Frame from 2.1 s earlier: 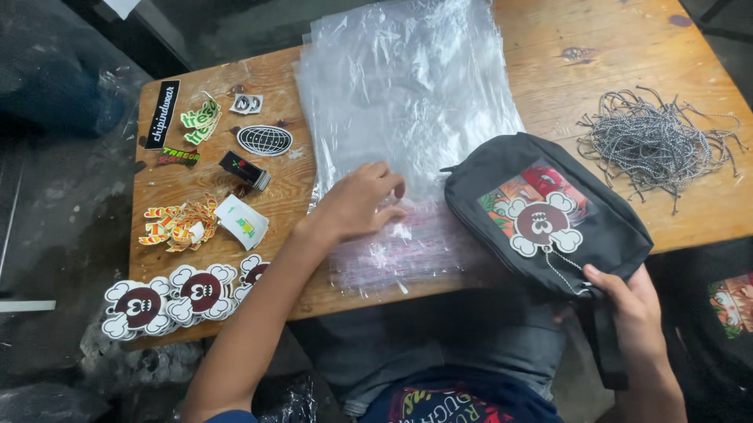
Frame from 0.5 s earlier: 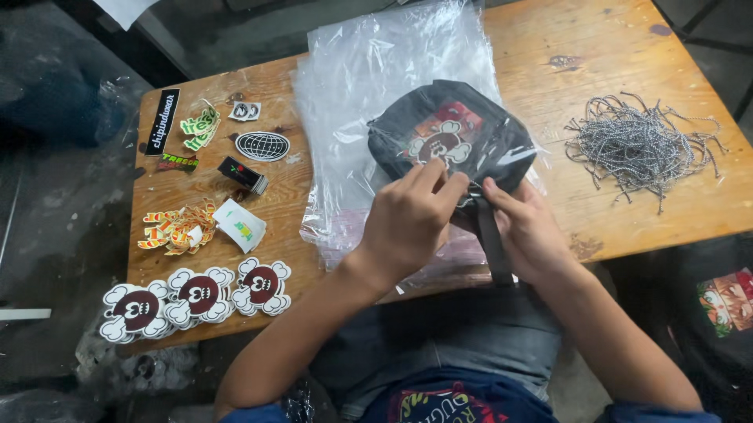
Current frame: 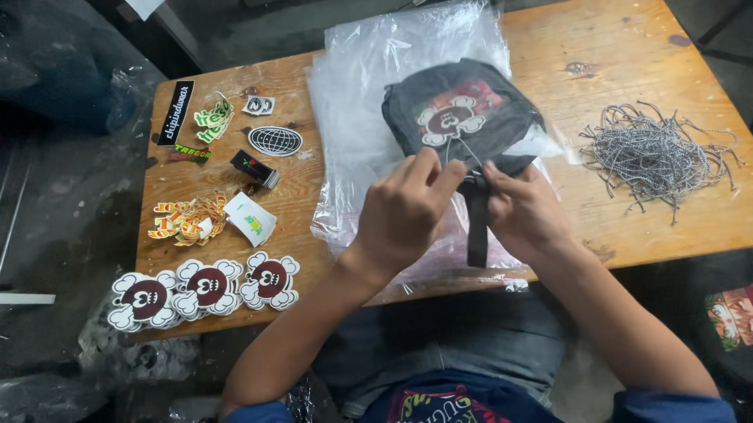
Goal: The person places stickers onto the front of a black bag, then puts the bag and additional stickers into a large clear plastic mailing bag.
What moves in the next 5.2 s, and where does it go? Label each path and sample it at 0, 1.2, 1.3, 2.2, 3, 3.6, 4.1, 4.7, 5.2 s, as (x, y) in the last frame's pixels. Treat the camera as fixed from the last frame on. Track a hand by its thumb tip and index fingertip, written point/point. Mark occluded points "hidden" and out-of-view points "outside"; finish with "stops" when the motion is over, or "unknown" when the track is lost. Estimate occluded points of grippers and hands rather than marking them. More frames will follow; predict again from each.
clear plastic mailing bag: (429, 118) (429, 144) (429, 144) (420, 145) (420, 145) (420, 145) (430, 125) (433, 124) (430, 129)
white sticker with green and yellow logo: (251, 219) (251, 219) (251, 219) (251, 219) (228, 220) (329, 162) (472, 235) (462, 104) (464, 115)
left hand: (435, 172)/(452, 181) (362, 260)/(368, 235) (366, 263)/(366, 238) (394, 206)/(379, 166) (248, 284)/(258, 281) (382, 243)/(365, 215) (429, 188)/(428, 185) (439, 185)/(444, 183) (365, 240)/(396, 195)
right hand: (487, 169)/(485, 165) (469, 229)/(485, 199) (490, 250)/(492, 228) (421, 190)/(423, 143) (255, 234)/(260, 233) (344, 164)/(339, 161) (503, 268)/(492, 252) (424, 152)/(461, 118) (466, 256)/(492, 209)

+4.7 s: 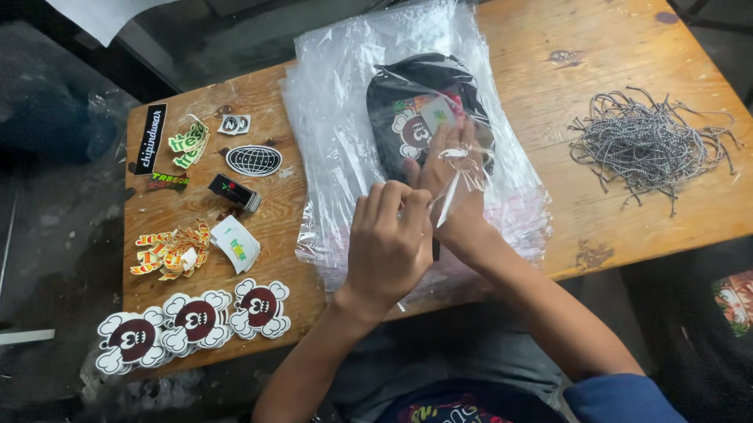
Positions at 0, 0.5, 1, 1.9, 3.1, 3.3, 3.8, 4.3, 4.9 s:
black printed pouch with skull tag attached: (428, 123) (428, 123) (428, 123) (428, 123) (477, 80) (491, 102) (295, 359) outside outside
clear plastic mailing bag: (412, 135) (410, 141) (410, 141) (407, 116) (453, 75) (485, 99) (265, 359) outside outside
left hand: (421, 206)/(426, 204) (353, 262)/(380, 214) (345, 289)/(382, 239) (338, 197)/(348, 210) (376, 153)/(326, 91) (347, 164)/(307, 112) (229, 422)/(199, 413) outside outside
right hand: (407, 163)/(442, 124) (458, 271)/(481, 221) (541, 238)/(519, 215) (515, 153)/(512, 169) (503, 107)/(511, 84) (589, 121)/(582, 98) (357, 324)/(338, 292) outside outside

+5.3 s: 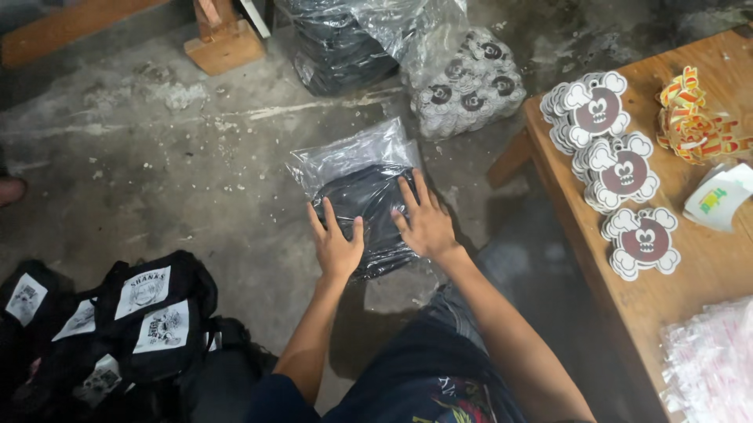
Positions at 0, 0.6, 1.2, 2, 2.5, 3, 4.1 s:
black printed pouch with skull tag attached: (371, 215) (511, 235) stops
clear plastic mailing bag: (365, 200) (505, 216) stops
left hand: (360, 219)/(326, 198) (444, 229)/(440, 209) outside outside outside outside outside
right hand: (393, 212)/(400, 180) (522, 296)/(527, 266) outside outside outside outside outside

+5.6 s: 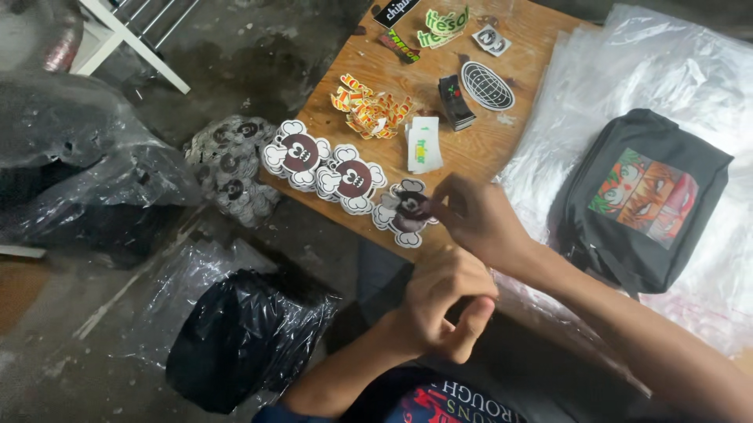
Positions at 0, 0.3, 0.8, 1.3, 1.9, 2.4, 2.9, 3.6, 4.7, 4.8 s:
skull and crossbones hang tag: (409, 209) (565, 179) (690, 166) (679, 191) (700, 201) (698, 201) (689, 206) (701, 221) stops
black and white tag string: hidden (569, 264) (690, 258) (677, 253) (671, 254) (674, 254) (705, 229) (742, 212) (689, 243) (689, 244)
left hand: (487, 302)/(490, 296) (567, 221)/(512, 170) (693, 167)/(683, 171) (682, 192)/(680, 193) (694, 206)/(718, 196) (688, 206)/(712, 196) (675, 204)/(708, 196) (646, 243)/(690, 221) (688, 239)/(685, 241) (684, 241)/(682, 241)
right hand: (428, 206)/(441, 203) (585, 188)/(588, 190) outside/(752, 167) (720, 214)/(740, 180) (699, 210)/(702, 205) (695, 210)/(700, 204) (708, 213)/(697, 196) outside (701, 251)/(691, 248) (693, 253)/(685, 252)

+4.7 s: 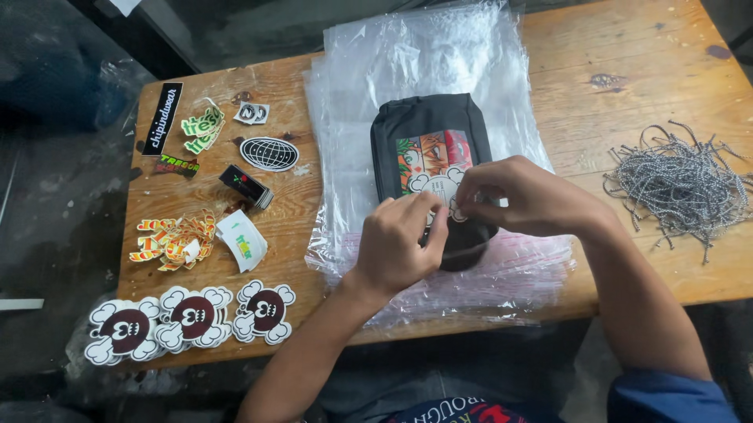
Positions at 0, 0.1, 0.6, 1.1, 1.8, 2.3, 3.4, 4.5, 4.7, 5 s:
skull and crossbones hang tag: (440, 192) (440, 192) (440, 192) (440, 192) (439, 196) (438, 188) (457, 210) (447, 206) (454, 206) (443, 214)
black and white tag string: (451, 213) (451, 214) (465, 230) (443, 210) (441, 189) (433, 175) (444, 180) (427, 187) stops
left hand: (444, 214)/(444, 216) (442, 217)/(440, 218) (450, 233)/(461, 221) (443, 211)/(445, 233) (413, 181)/(426, 187) (409, 176)/(410, 179) (427, 187)/(428, 181) (420, 186)/(422, 182) stops
right hand: (466, 211)/(458, 212) (461, 217)/(457, 219) (467, 212)/(465, 213) (460, 215)/(461, 218) (478, 186)/(452, 179) (466, 179)/(445, 170) (456, 174)/(451, 165) (427, 186)/(424, 177) (424, 192)/(420, 181) (426, 192)/(422, 184)

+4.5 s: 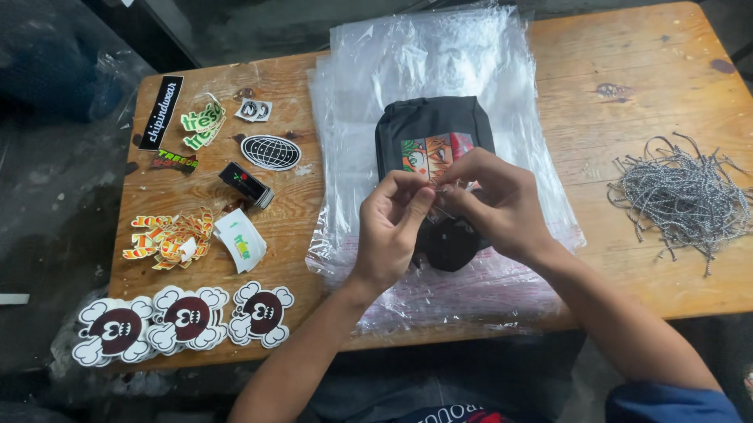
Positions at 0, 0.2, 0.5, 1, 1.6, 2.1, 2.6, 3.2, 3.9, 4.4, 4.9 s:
skull and crossbones hang tag: (456, 211) (464, 212) (453, 219) (472, 210) (474, 209) (472, 212) (466, 216) (466, 216) (457, 215) (470, 213) (470, 210)
left hand: (430, 190)/(431, 186) (423, 188)/(424, 185) (427, 191)/(427, 190) (436, 197)/(443, 188) (440, 198)/(444, 198) (444, 199)/(448, 199) (446, 208)/(451, 209) (445, 202)/(451, 202) (441, 198)/(445, 204) (439, 198)/(444, 206) (433, 190)/(441, 203)
right hand: (436, 190)/(435, 181) (433, 197)/(431, 185) (436, 196)/(432, 188) (448, 201)/(458, 200) (451, 195)/(450, 196) (454, 210)/(454, 213) (450, 209)/(459, 216) (450, 196)/(454, 208) (444, 207)/(449, 214) (444, 206)/(447, 201) (440, 203)/(443, 199)

